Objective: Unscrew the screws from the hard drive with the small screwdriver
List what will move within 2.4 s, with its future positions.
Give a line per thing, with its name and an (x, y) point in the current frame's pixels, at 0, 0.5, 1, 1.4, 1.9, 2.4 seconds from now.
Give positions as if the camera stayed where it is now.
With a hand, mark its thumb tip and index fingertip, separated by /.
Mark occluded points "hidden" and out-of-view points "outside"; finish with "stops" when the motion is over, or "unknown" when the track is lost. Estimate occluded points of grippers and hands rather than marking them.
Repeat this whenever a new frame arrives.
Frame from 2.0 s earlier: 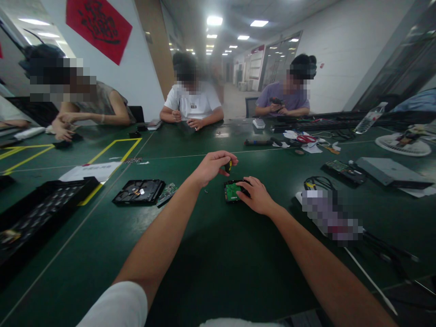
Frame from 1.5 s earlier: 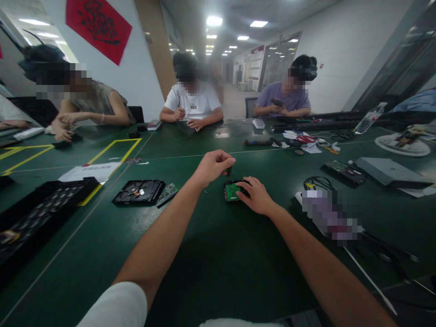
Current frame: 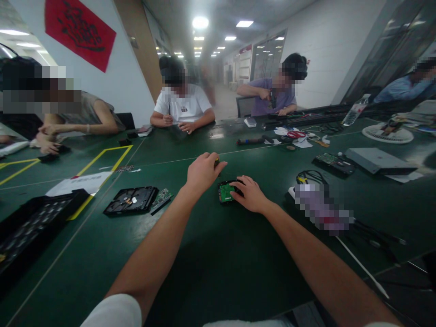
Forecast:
left hand: (224, 162)/(219, 161) (221, 166)/(226, 159) (223, 165)/(222, 158) (222, 166)/(228, 152) (224, 165)/(222, 159) (221, 169)/(230, 159)

